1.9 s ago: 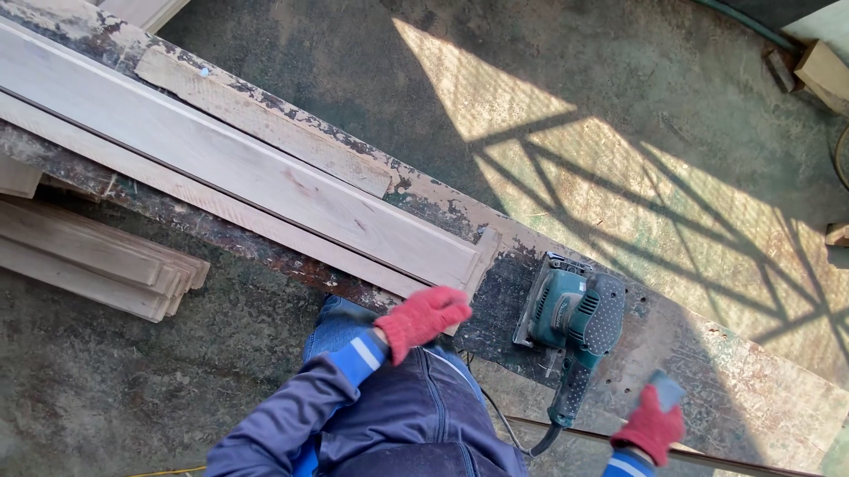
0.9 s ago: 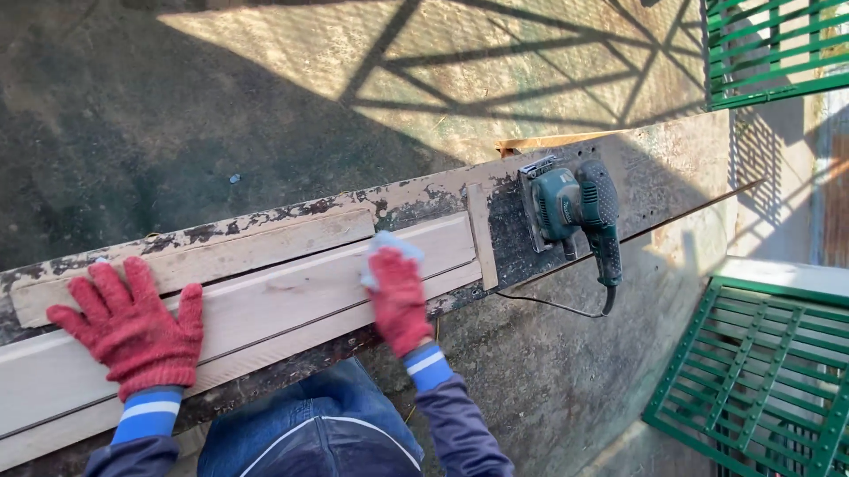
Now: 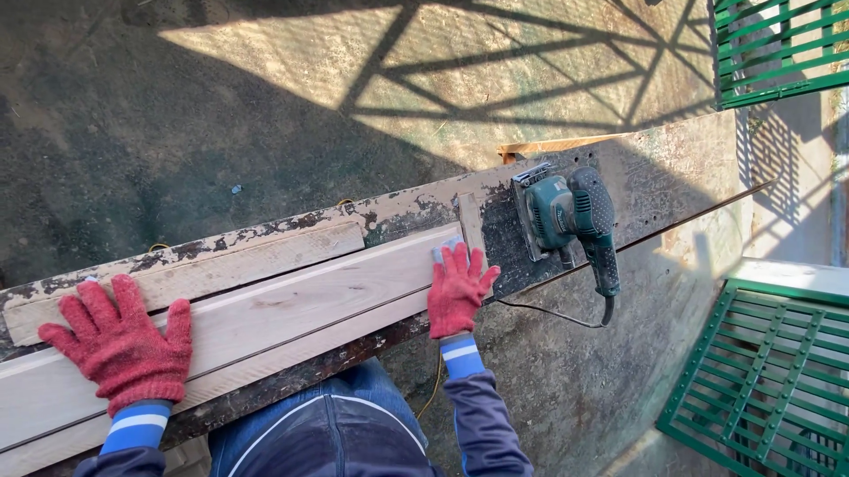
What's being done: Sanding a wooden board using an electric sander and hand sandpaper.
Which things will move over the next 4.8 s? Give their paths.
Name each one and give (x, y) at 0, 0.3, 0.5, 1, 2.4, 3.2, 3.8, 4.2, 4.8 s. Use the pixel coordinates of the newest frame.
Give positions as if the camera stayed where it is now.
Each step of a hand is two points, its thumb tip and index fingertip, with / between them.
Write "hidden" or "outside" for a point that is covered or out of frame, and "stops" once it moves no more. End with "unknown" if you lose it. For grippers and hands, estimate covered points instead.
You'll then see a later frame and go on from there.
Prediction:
light blue sandpaper sheet: (448, 254) (462, 252) (431, 274) (448, 262) (414, 283) (445, 258) (454, 254) (454, 255) (427, 288)
right hand: (435, 265)/(443, 250) (449, 264)/(458, 246) (419, 292)/(428, 267) (436, 274)/(453, 246) (397, 306)/(398, 277) (424, 273)/(440, 247) (440, 268)/(450, 247) (433, 266)/(448, 247) (409, 308)/(415, 285)

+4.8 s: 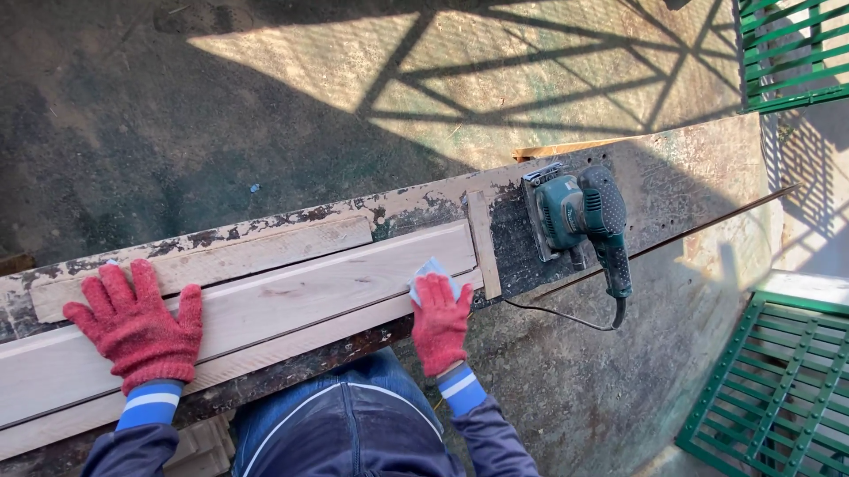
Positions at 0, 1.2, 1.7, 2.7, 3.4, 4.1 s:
light blue sandpaper sheet: (432, 281) (403, 278) (465, 248) (339, 275) (448, 243) (324, 298)
right hand: (414, 301)/(420, 277) (392, 302)/(389, 274) (451, 257)/(461, 245) (340, 304)/(323, 271) (433, 264)/(438, 243) (321, 329)/(300, 300)

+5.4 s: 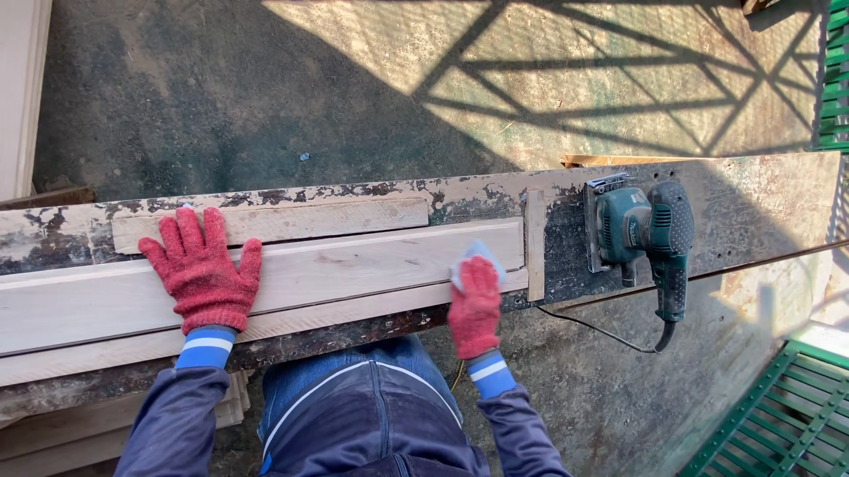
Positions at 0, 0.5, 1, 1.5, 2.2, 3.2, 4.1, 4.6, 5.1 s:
light blue sandpaper sheet: (478, 265) (475, 260) (398, 262) (480, 245) (478, 248) (251, 299) (163, 305) (179, 272) (261, 253)
left hand: (255, 241)/(208, 210) (255, 243)/(208, 209) (255, 242)/(206, 209) (257, 242)/(211, 212) (157, 259)/(99, 221) (62, 271)/outside (55, 271)/outside stops
right hand: (455, 282)/(461, 260) (448, 276)/(451, 260) (382, 290)/(378, 258) (454, 260)/(462, 242) (457, 259)/(470, 242) (235, 332)/(222, 301) (143, 340)/(126, 304) (146, 308)/(150, 272) (230, 278)/(241, 259)

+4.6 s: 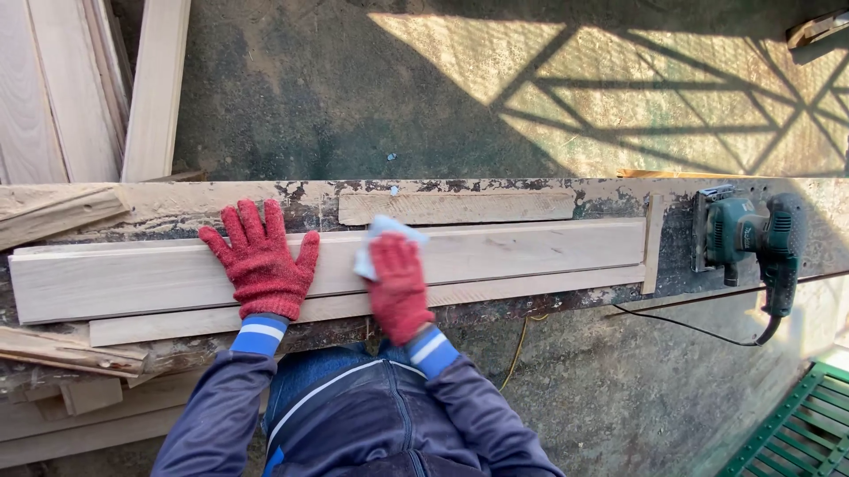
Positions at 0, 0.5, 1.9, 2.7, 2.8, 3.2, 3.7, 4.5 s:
light blue sandpaper sheet: (389, 245) (452, 234) (537, 266) (546, 244) (484, 256) (634, 242) (645, 231) (581, 261)
left hand: (317, 234)/(270, 203) (317, 235)/(270, 203) (319, 237)/(270, 206) (372, 243)/(349, 221) (437, 259)/(405, 229) (459, 269)/(427, 235) stops
right hand: (359, 273)/(369, 243) (425, 253)/(432, 238) (515, 284)/(520, 266) (519, 248)/(527, 229) (457, 277)/(459, 260) (614, 245)/(622, 235) (628, 239)/(634, 227) (570, 279)/(575, 257)

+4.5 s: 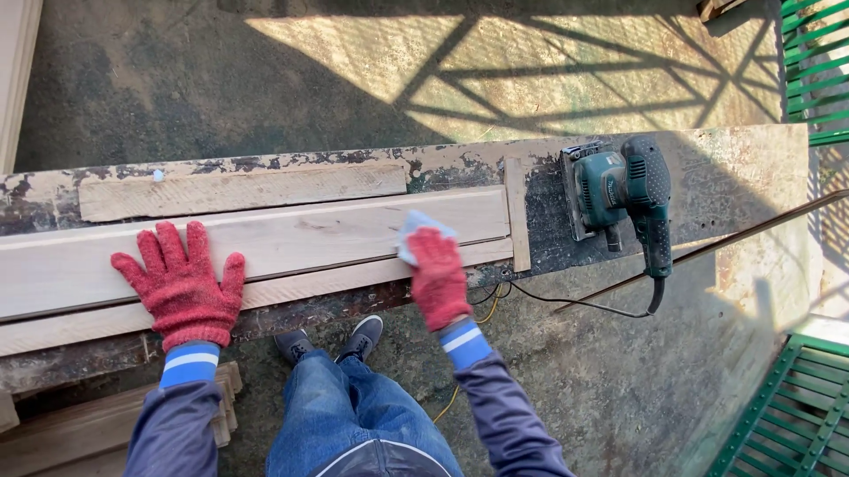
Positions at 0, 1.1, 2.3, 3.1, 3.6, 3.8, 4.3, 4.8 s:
light blue sandpaper sheet: (424, 236) (501, 227) (478, 206) (153, 249) outside (184, 261) outside outside
left hand: (239, 258)/(191, 220) (240, 257)/(191, 221) (238, 255)/(193, 223) outside outside outside outside outside
right hand: (418, 259)/(413, 231) (482, 236)/(486, 228) (458, 223)/(465, 205) (168, 288)/(127, 259) (30, 318)/outside (207, 304)/(156, 273) outside outside

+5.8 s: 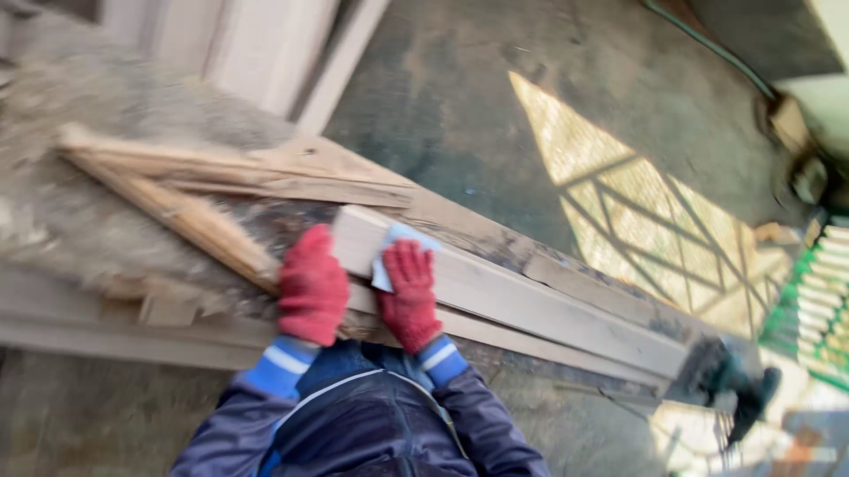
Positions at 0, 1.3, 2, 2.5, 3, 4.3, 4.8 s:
light blue sandpaper sheet: (403, 256) (408, 272) (462, 273) (467, 303) (487, 313) (520, 296) (477, 308)
left hand: (336, 262)/(321, 233) (317, 267)/(291, 218) (318, 255)/(294, 214) (318, 256)/(294, 216) (314, 259)/(289, 219) (445, 257)/(429, 225) (441, 255)/(426, 223)
right hand: (379, 287)/(384, 250) (391, 296)/(391, 266) (432, 294)/(446, 267) (443, 330)/(448, 300) (466, 341)/(470, 313) (494, 309)/(504, 291) (455, 326)/(463, 301)

